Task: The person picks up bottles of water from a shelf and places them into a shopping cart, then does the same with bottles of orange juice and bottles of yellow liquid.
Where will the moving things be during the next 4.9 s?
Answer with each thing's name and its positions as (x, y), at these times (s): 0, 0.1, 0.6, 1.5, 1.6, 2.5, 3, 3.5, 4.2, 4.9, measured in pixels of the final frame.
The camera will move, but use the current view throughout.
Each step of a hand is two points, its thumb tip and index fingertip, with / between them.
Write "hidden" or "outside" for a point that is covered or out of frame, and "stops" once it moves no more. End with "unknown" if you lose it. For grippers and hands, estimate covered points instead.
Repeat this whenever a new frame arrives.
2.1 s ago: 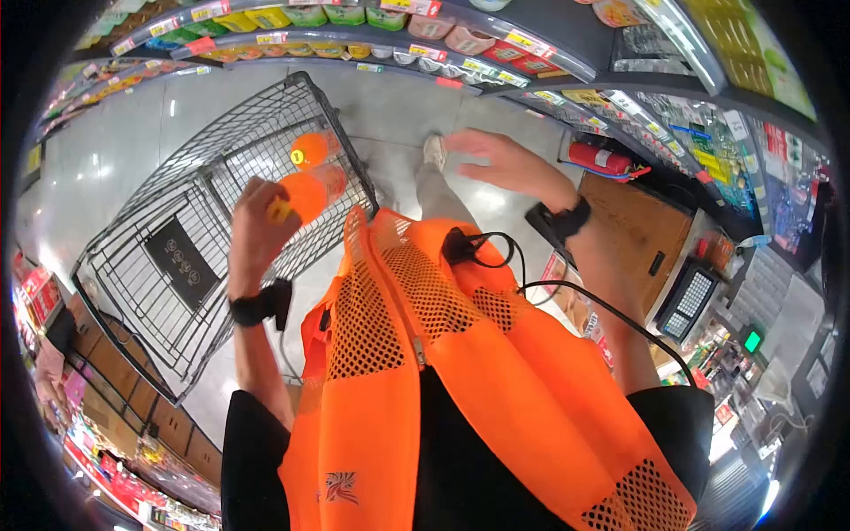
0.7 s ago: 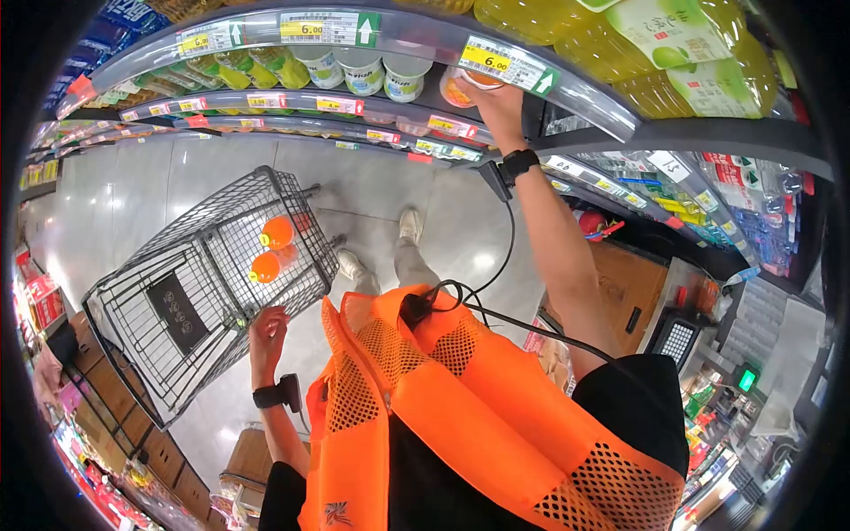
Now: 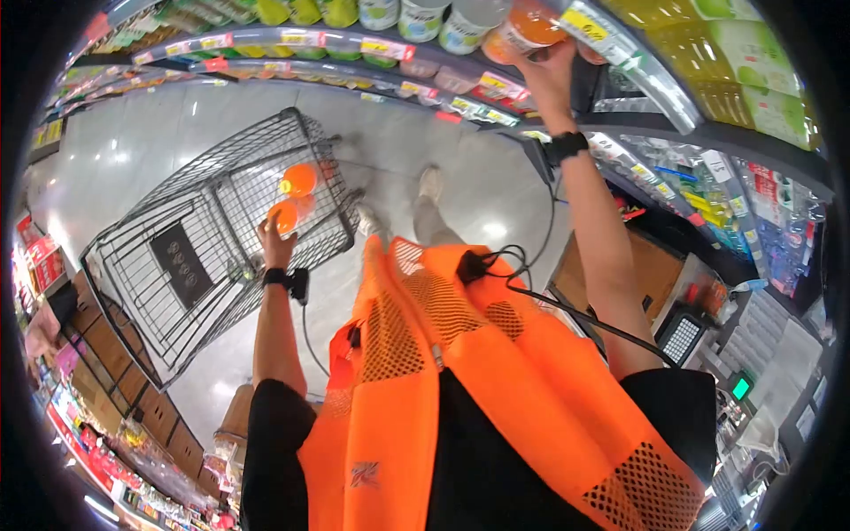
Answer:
orange juice bottle: (287, 215) (288, 214) (285, 220) (415, 246) (448, 216) (598, 86) (561, 64) (565, 64) (570, 69) (570, 69)
orange juice bottle: (301, 179) (301, 179) (301, 179) (301, 179) (301, 179) (301, 179) (301, 179) (301, 179) (296, 190) (398, 206)
left hand: (291, 232)/(275, 207) (291, 232)/(276, 210) (282, 234)/(274, 223) (365, 216)/(366, 140) (428, 238)/(415, 157) (408, 208)/(418, 189) (342, 225)/(346, 204) (292, 209)/(283, 200) (287, 200)/(275, 192) (278, 166)/(291, 129)
right hand: (505, 48)/(541, 26) (510, 76)/(552, 52) (499, 205)/(508, 173) (409, 264)/(395, 189) (448, 223)/(437, 160) (565, 88)/(608, 70) (556, 68)/(562, 52) (556, 81)/(576, 53) (548, 193)/(552, 163) (402, 249)/(392, 160)

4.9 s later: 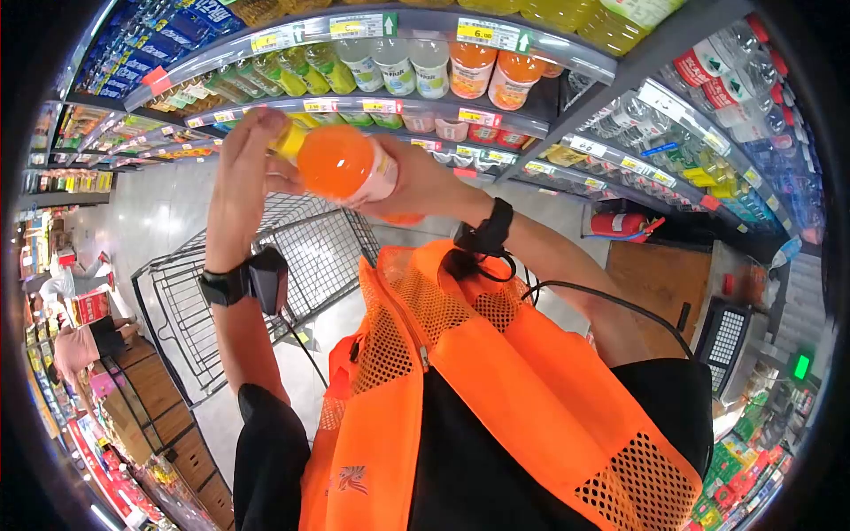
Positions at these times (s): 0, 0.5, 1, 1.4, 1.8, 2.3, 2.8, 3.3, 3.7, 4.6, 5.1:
orange juice bottle: (351, 169) (455, 166) (542, 143) (556, 115) (554, 93) (547, 90) stops
left hand: (272, 126)/(284, 122) (463, 230)/(449, 175) (541, 175)/(555, 124) (551, 131)/(566, 106) (563, 105)/(563, 74) (524, 128)/(533, 111) (511, 85)/(523, 60) (532, 58)/(533, 47) (510, 50)/(514, 37) (523, 61)/(515, 42) (484, 96)/(500, 79)
right hand: (365, 209)/(357, 153) (452, 204)/(451, 145) (531, 152)/(556, 119) (556, 111)/(566, 91) (541, 109)/(574, 86) (545, 97)/(566, 67) (539, 78)/(546, 61) (543, 69)/(548, 60) (545, 69)/(555, 60) (558, 65)/(562, 54) (549, 71)/(556, 50)

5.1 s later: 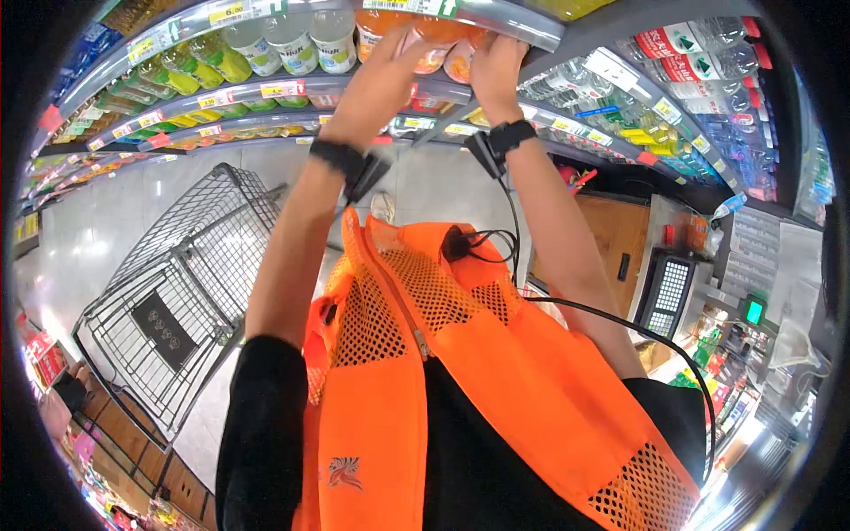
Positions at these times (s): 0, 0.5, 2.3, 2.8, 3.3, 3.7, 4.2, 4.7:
wire shopping cart: (183, 303) (183, 303) (183, 303) (183, 303) (199, 321) (189, 291) (201, 256) (247, 251)
left hand: (403, 70)/(422, 48) (270, 313)/(258, 306) unknown
right hand: (481, 36)/(492, 13) (470, 142)/(468, 123) unknown

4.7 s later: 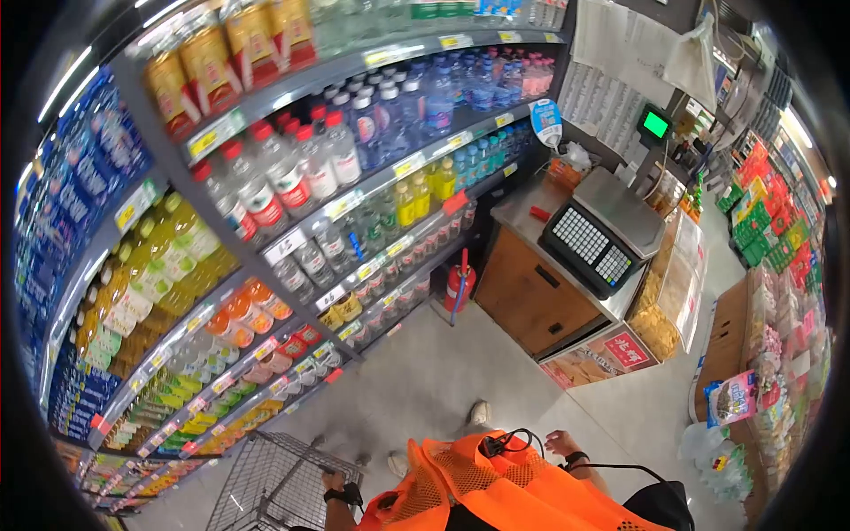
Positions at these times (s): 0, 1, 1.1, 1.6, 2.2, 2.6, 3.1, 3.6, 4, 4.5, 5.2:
wire shopping cart: (279, 491) (368, 436) (376, 438) (413, 446) (421, 424) stops
small yellow-label bottle: (444, 179) (444, 179) (444, 179) (445, 181) (479, 238) (467, 356) (479, 402) (482, 396) (479, 394) stops
small yellow-label bottle: (421, 195) (421, 195) (421, 195) (421, 195) (421, 195) (421, 195) (429, 198) (459, 349) (469, 377) (456, 364) (455, 363)
left hand: (337, 471)/(334, 465) (450, 393)/(451, 394) (455, 381)/(457, 381) (479, 383)/(481, 380) (489, 256)/(466, 245) (476, 344)/(455, 349) (484, 396)/(473, 400) (488, 399)/(482, 397) (479, 372)/(456, 378) (469, 365)/(457, 368) (466, 372)/(450, 373)
right hand: (547, 442)/(545, 438) (515, 232)/(506, 224) (498, 207)/(492, 200) (442, 174)/(444, 168) (486, 231)/(478, 222) (452, 223)/(445, 215) (438, 195)/(434, 184) (468, 340)/(456, 343) (468, 370)/(458, 376) (468, 349)/(456, 357) (404, 197)/(405, 186)

